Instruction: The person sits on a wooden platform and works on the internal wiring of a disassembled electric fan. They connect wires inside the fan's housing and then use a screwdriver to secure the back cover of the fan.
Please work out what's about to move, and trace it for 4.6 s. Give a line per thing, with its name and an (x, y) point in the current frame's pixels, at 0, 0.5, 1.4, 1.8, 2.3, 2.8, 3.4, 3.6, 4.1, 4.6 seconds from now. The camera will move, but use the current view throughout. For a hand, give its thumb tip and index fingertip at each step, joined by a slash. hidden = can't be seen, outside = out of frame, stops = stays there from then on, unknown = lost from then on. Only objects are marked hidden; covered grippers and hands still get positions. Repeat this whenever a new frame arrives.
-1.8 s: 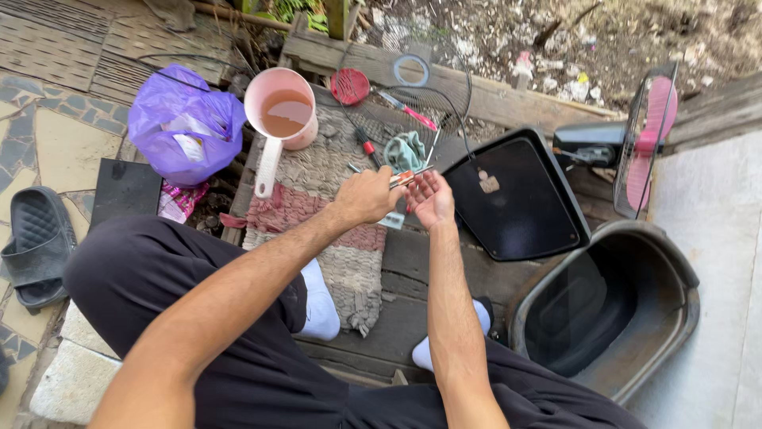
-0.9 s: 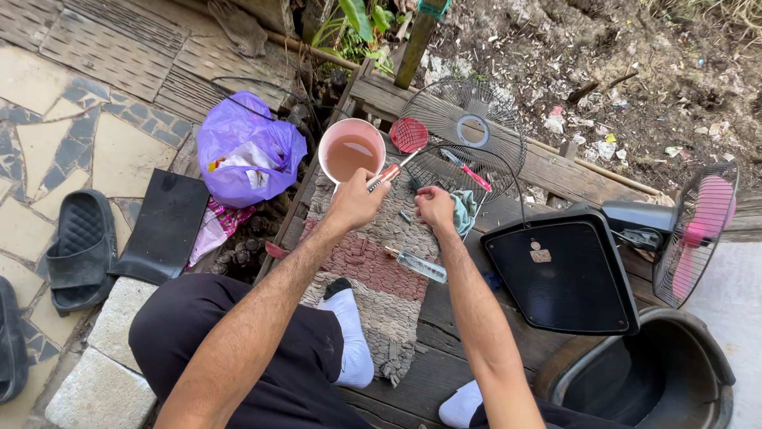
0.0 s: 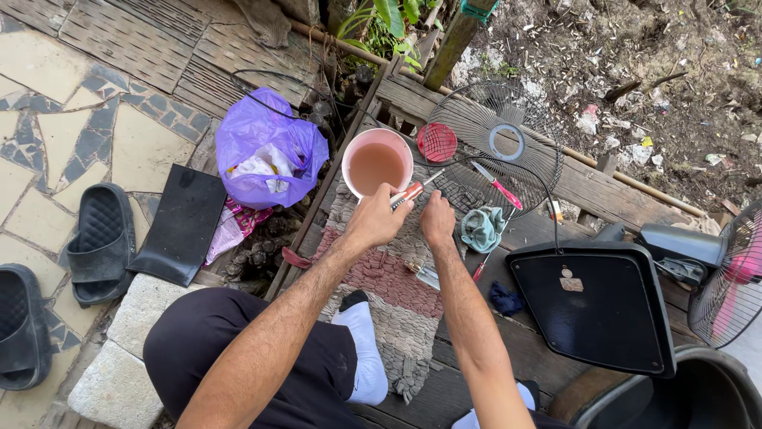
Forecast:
screwdriver with patterned handle: (412, 191) (414, 195) (482, 238) (511, 252) (539, 276) (559, 291) (584, 296) (587, 294) (598, 295) (576, 299)
small metal screw: hidden hidden (531, 210) (556, 226) (582, 256) (596, 274) (608, 259) (606, 255) (652, 290) (650, 289)
left hand: (410, 204)/(394, 195) (411, 208)/(394, 199) (470, 250)/(459, 245) (493, 261)/(484, 256) (519, 268)/(509, 281) (542, 284)/(538, 298) (573, 302)/(564, 302) (579, 298)/(567, 301) (592, 310)/(570, 290) (582, 306)/(580, 321)
right hand: (429, 206)/(435, 200) (429, 207)/(435, 205) (540, 218)/(535, 209) (567, 234)/(565, 224) (591, 263)/(587, 253) (607, 281)/(604, 269) (608, 265)/(602, 260) (606, 259)/(599, 254) (610, 266)/(599, 269) (605, 268)/(594, 260)

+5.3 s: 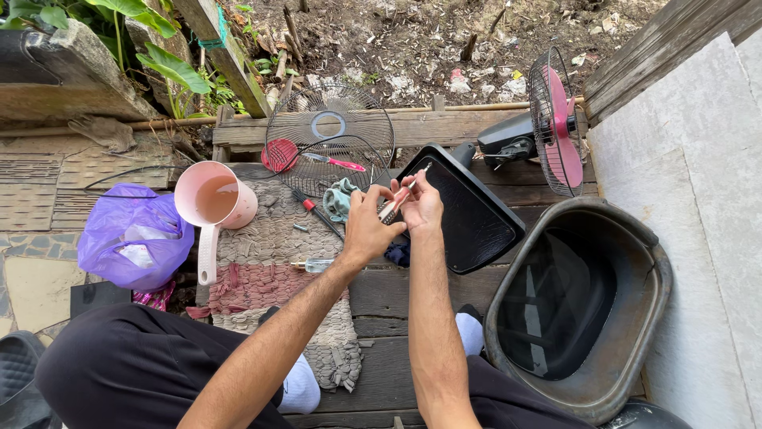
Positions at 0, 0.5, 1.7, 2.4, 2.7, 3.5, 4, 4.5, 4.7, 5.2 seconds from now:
screwdriver with patterned handle: (401, 195) (401, 200) (400, 192) (393, 180) (395, 196) (400, 192) (400, 200) (394, 192) (392, 197) (399, 185)
left hand: (403, 225)/(386, 198) (400, 208)/(392, 212) (402, 203)/(386, 196) (396, 195)/(404, 178) (401, 182)/(398, 199) (400, 193)/(397, 208) (401, 199)/(405, 210) (388, 195)/(387, 209) (387, 195)/(396, 208) (395, 200)/(394, 189)
right hand: (424, 172)/(414, 179) (425, 173)/(416, 172) (422, 168)/(413, 164) (445, 161)/(453, 149) (440, 161)/(447, 152) stops

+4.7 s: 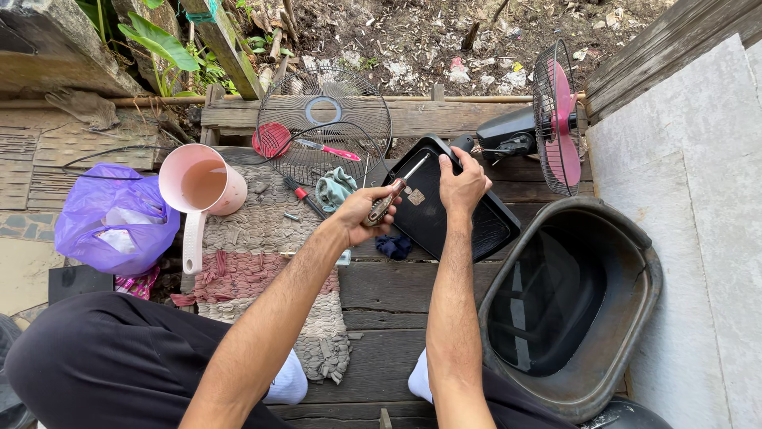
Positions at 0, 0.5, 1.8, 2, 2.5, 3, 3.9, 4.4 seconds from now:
left hand: (389, 189)/(397, 202) (397, 194)/(397, 183) (404, 187)/(393, 196) (395, 185)/(405, 197) (406, 195)/(395, 188) (406, 187)/(408, 199) (409, 182)/(399, 195) (393, 191)/(390, 206)

